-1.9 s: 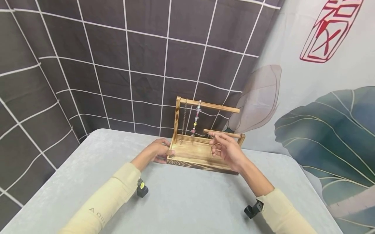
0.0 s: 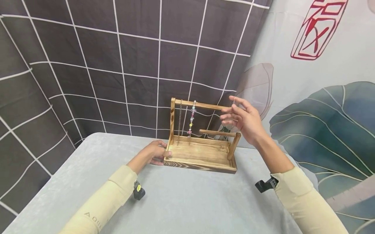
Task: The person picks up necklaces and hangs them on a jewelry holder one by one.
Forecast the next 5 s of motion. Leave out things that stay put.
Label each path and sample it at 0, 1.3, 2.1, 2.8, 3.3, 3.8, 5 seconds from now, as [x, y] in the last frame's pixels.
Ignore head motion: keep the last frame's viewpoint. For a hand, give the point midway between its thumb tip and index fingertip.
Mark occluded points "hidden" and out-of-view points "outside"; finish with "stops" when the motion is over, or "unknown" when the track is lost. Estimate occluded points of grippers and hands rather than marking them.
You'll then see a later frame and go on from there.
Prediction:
thin fine chain necklace: [232, 117] [244, 99] [228, 114] [216, 122] [207, 122] [201, 123] [199, 122]
right hand: [233, 100] [247, 78] [231, 95] [220, 107] [211, 108] [203, 110] [207, 119]

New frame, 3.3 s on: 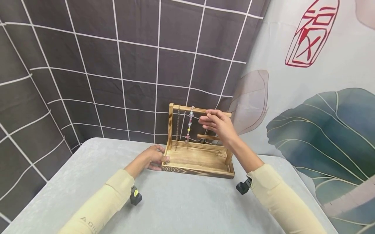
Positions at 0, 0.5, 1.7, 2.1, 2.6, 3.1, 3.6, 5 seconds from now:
right hand: [208, 113] [201, 115] [205, 123] [199, 131] [187, 147] [184, 150] [175, 158] [214, 164]

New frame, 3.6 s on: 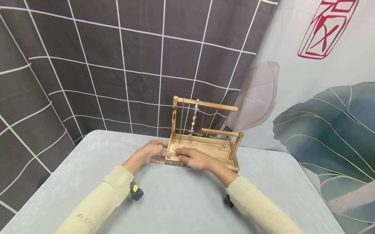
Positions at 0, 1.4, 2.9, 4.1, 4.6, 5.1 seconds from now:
chain necklace with white beads and dark pendant: hidden [193, 157] [191, 158] [199, 151] [204, 145] [210, 134]
right hand: [179, 153] [218, 159] [200, 160] [200, 144] [204, 138] [211, 124]

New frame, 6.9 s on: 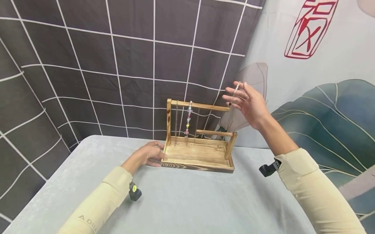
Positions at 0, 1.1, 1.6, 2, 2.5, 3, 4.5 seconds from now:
chain necklace with white beads and dark pendant: [232, 102] [214, 117] [206, 120] stops
right hand: [241, 81] [220, 100] [210, 107] [208, 112] [211, 121] [199, 148] [204, 158]

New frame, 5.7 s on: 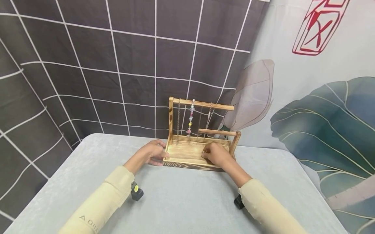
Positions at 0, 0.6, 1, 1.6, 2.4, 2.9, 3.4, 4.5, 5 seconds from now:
thin gold necklace with small pendant: [204, 153] [207, 150] [207, 150] [208, 152] [208, 151] [207, 153] [209, 152] [210, 149] [212, 139]
right hand: [205, 154] [209, 149] [209, 149] [212, 154] [214, 154] [212, 148] [214, 149] [212, 137] [214, 124]

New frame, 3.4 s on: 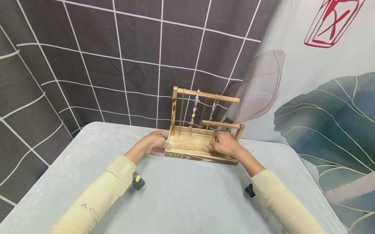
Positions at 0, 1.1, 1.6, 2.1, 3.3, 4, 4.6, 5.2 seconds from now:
thin gold necklace with small pendant: [211, 145] [213, 142] [215, 132] [223, 121] [236, 105] [236, 108] [234, 108] [225, 111]
right hand: [216, 142] [216, 131] [218, 117] [224, 105] [240, 85] [244, 90] [241, 90] [229, 94]

